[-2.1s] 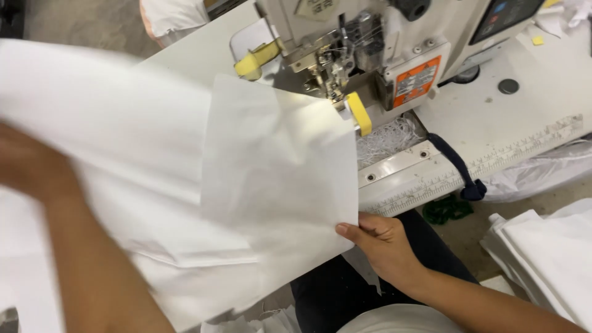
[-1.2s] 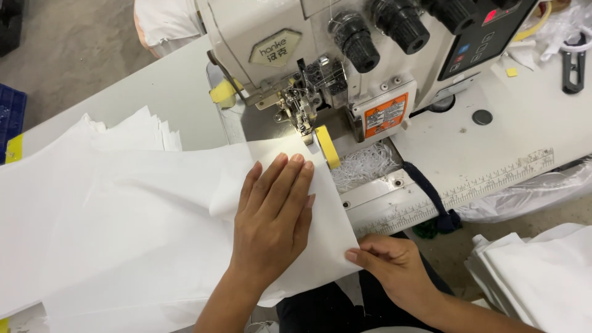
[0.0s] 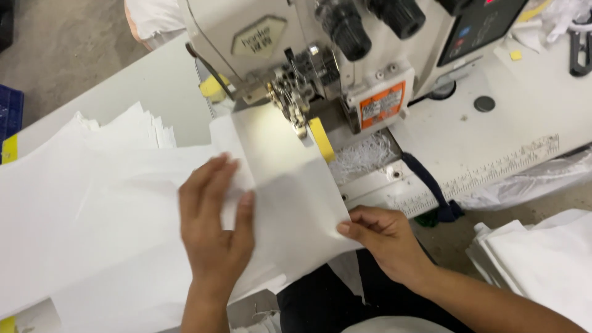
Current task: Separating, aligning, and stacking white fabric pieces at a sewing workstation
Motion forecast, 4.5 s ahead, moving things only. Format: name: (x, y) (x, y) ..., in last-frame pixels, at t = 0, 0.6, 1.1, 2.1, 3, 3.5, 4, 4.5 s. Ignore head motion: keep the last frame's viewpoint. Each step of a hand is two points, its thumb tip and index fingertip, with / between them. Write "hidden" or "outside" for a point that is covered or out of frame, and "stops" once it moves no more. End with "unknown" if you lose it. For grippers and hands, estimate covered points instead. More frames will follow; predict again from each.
white fabric garment piece: (236, 217) (224, 245) (218, 227) (234, 227) (234, 286) outside (200, 309) (213, 282)
left hand: (243, 192)/(231, 165) (245, 236)/(222, 216) (307, 197)/(309, 166) (154, 206)/(139, 194) outside outside outside unknown
right hand: (340, 228)/(337, 232) (337, 231)/(346, 239) (328, 222)/(345, 227) (336, 262)/(342, 260) outside outside outside outside

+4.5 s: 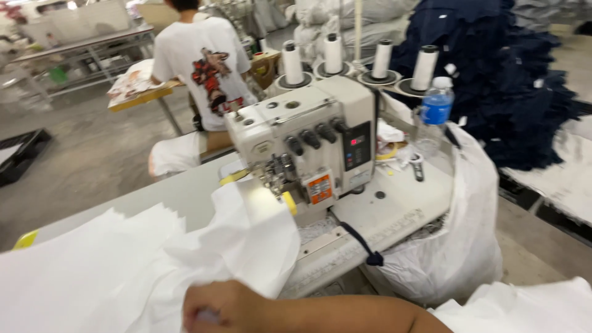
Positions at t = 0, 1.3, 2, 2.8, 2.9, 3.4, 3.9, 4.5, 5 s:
white fabric garment piece: (222, 259) (190, 262) (170, 278) (178, 271) (180, 272) (178, 269) (182, 264) (184, 264) (161, 291)
right hand: (199, 325)/(193, 320) (180, 302)/(194, 300) (172, 265)/(180, 269) (143, 302)/(153, 307) (144, 307)/(154, 308) (153, 321)/(172, 316) (161, 322)/(178, 315) (163, 321)/(180, 309) (163, 268)/(155, 260)

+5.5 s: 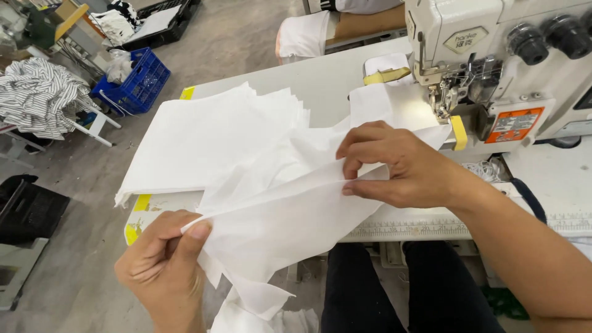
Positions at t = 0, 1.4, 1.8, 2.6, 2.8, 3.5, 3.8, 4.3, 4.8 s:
white fabric garment piece: (305, 190) (334, 187) (336, 187) (358, 179) (358, 178) (372, 164) (371, 170) (381, 173) (346, 162)
right hand: (342, 192)/(355, 186) (430, 255)/(414, 250) (417, 275)/(408, 262) (431, 275)/(422, 265) (436, 273)/(427, 266) (439, 267)/(424, 255) (450, 272)/(444, 260) (477, 257)/(465, 252) (369, 188)/(366, 186)

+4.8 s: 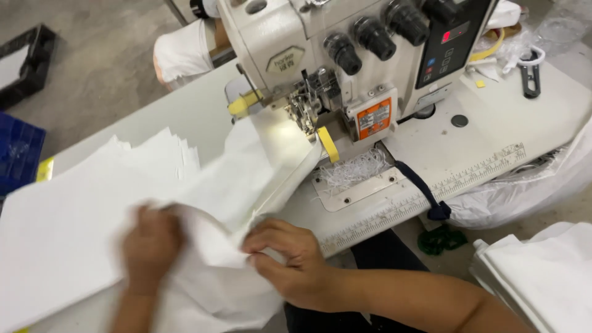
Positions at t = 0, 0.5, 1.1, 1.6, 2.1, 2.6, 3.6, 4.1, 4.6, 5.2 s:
white fabric garment piece: (231, 213) (233, 227) (232, 233) (231, 226) (230, 221) (239, 222) (190, 163) (244, 221) (254, 233) (261, 201)
left hand: (178, 210)/(169, 210) (231, 227)/(228, 228) (319, 234)/(317, 232) (265, 213)/(267, 213) (247, 220)/(246, 221) (284, 224)/(282, 223) (109, 205)/(95, 230) (196, 312)/(145, 285) outside (271, 217)/(272, 218)
right hand: (249, 251)/(243, 252) (307, 281)/(299, 277) (346, 312)/(340, 299) (324, 300)/(323, 296) (321, 315)/(320, 303) (341, 307)/(338, 294) (243, 258)/(234, 256) (316, 307)/(310, 296) (345, 317)/(332, 305) (354, 258)/(347, 256)

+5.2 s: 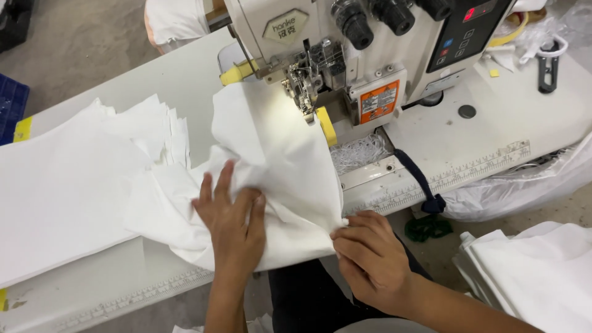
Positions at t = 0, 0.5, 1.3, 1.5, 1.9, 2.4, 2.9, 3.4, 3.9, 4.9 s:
left hand: (259, 202)/(261, 203) (237, 194)/(245, 199) (314, 165)/(315, 168) (302, 182)/(301, 184) (274, 226)/(279, 232) (319, 226)/(320, 231) (330, 216)/(331, 223) (327, 208)/(329, 215) (330, 206)/(333, 212) (240, 192)/(242, 189)
right hand: (342, 250)/(335, 247) (327, 255)/(321, 249) (354, 257)/(346, 257) (352, 259)/(346, 261) (347, 284)/(340, 276) (343, 285)/(340, 278) (349, 269)/(339, 270) (347, 253)/(341, 253) (346, 245)/(339, 243) (326, 229)/(320, 225)

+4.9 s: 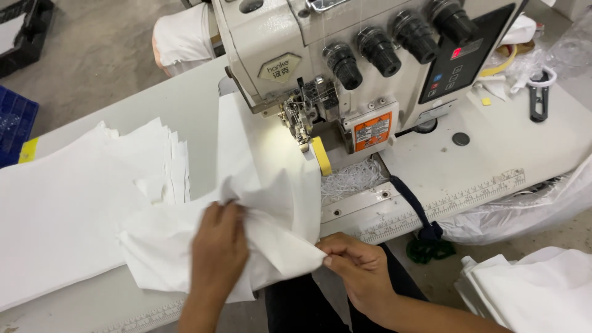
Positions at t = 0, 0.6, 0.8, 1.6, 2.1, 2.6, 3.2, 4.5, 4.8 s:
white fabric garment piece: (240, 208) (241, 217) (240, 216) (243, 197) (252, 228) (238, 210) (248, 199) (248, 193) (249, 203)
left hand: (238, 219)/(240, 215) (319, 215)/(322, 224) (320, 218)/(323, 224) (261, 266)/(268, 264) (200, 288)/(214, 281) (310, 216)/(312, 215) (238, 201)/(245, 208) (290, 209)/(289, 206) (244, 217)/(251, 221)
right hand: (324, 258)/(318, 254) (343, 247)/(334, 244) (341, 249)/(329, 247) (330, 207)/(322, 206) (325, 211)/(317, 206) (327, 222)/(321, 215) (335, 222)/(327, 213) (341, 224)/(331, 214) (334, 225)/(323, 218)

